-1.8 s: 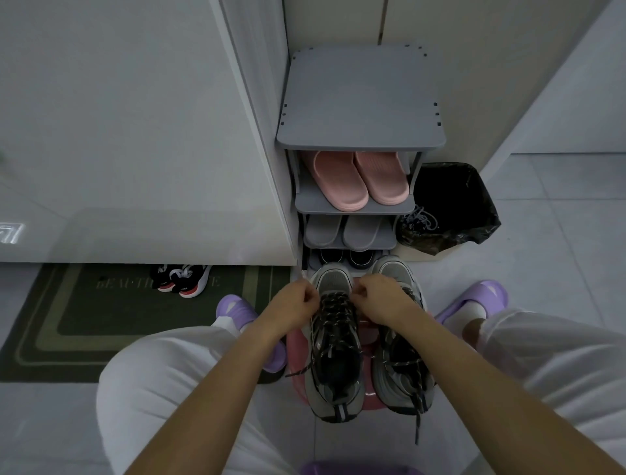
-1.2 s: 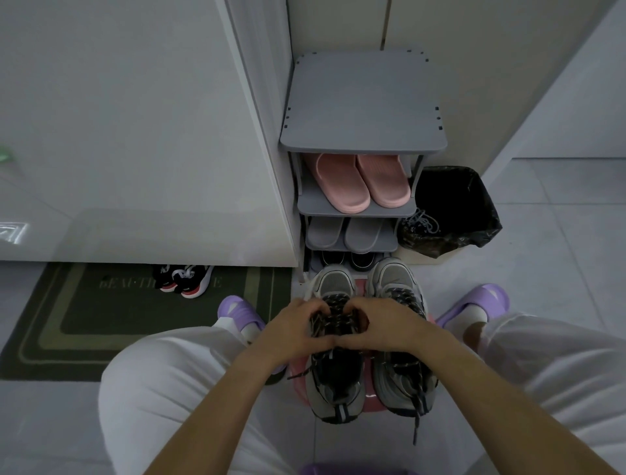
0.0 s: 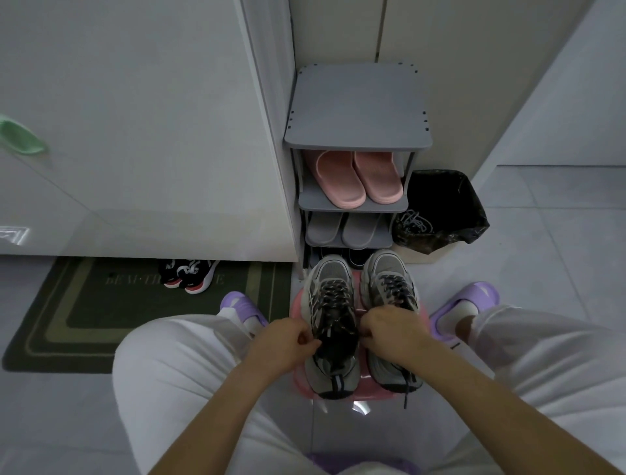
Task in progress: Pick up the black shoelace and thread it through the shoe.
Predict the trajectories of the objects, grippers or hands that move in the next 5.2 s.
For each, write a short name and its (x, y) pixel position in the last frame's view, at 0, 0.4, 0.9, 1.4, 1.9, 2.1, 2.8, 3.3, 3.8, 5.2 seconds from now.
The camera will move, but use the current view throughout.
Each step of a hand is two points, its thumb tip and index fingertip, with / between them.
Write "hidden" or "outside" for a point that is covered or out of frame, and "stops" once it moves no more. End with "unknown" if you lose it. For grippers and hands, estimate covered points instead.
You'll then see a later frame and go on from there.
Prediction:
left hand: (320, 339)/(307, 344) (323, 319)/(323, 320) (336, 321)/(329, 326) (387, 306)/(383, 302) (388, 289)/(385, 291) (385, 291)/(382, 294) (384, 289)/(383, 291) (382, 284)/(383, 287) (379, 283)/(374, 290) (383, 303)/(375, 295)
right hand: (359, 331)/(365, 330) (338, 307)/(338, 310) (338, 337)/(339, 334) (419, 335)/(432, 338) (409, 296)/(412, 302) (414, 299)/(416, 303) (413, 296)/(410, 299) (411, 284)/(415, 296) (408, 288)/(410, 291) (410, 304)/(415, 298)

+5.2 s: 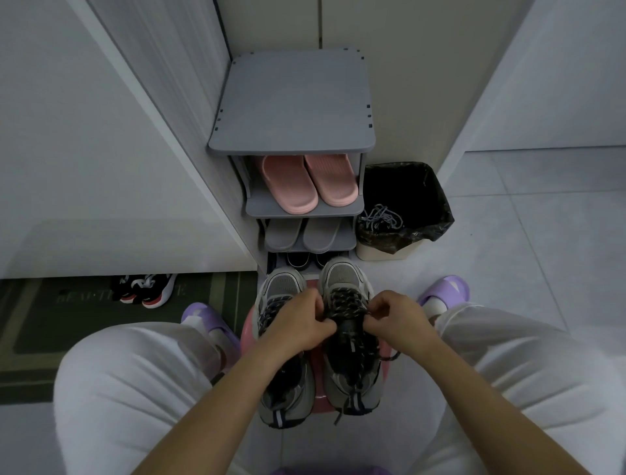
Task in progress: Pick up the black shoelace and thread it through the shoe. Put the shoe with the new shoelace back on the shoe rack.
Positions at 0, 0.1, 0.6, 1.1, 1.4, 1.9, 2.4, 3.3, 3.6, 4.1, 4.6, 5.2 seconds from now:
gray sneaker with black lace (left foot): (284, 348) (284, 348) (284, 348) (284, 348) (284, 348) (284, 348) (284, 348) (284, 348) (281, 346) (277, 344) (259, 266) (239, 90)
gray sneaker with black lace (right foot): (349, 336) (349, 337) (349, 337) (349, 338) (349, 338) (349, 339) (349, 342) (348, 340) (348, 339) (345, 344) (349, 269) (337, 84)
left hand: (332, 321)/(324, 312) (328, 322)/(323, 312) (343, 325)/(341, 305) (339, 323)/(340, 306) (339, 324)/(340, 299) (362, 361)/(347, 357) (360, 364)/(348, 376) (344, 358)/(340, 354) (291, 420)/(279, 389) (278, 423)/(277, 402) (251, 382)/(255, 362) (255, 153)/(242, 133)
right hand: (362, 319)/(368, 312) (366, 320)/(371, 309) (350, 325)/(354, 300) (348, 328)/(347, 300) (350, 332)/(351, 296) (375, 359)/(387, 367) (364, 327)/(365, 331) (354, 357)/(357, 353) (345, 397)/(351, 368) (350, 435)/(355, 409) (360, 381)/(363, 363) (335, 155)/(346, 127)

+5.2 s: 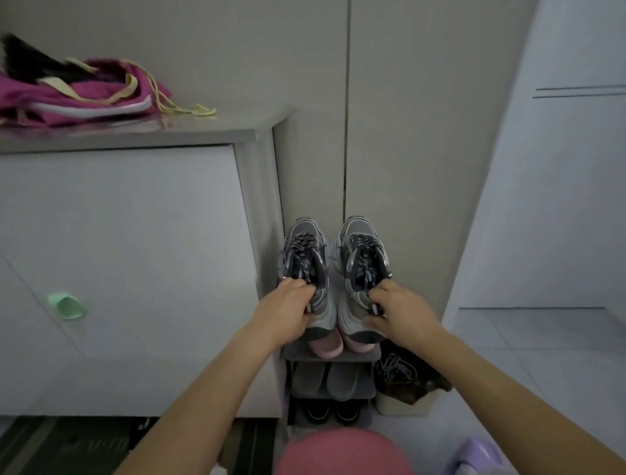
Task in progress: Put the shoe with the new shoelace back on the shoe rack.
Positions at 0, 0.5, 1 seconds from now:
gray sneaker with black lace (left foot): (306, 274) (307, 251) (307, 260)
gray sneaker with black lace (right foot): (363, 275) (351, 253) (350, 260)
left hand: (315, 310)/(308, 299) (315, 272)/(309, 261) (311, 275)/(308, 265)
right hand: (364, 313)/(369, 297) (352, 276)/(356, 261) (347, 276)/(353, 264)

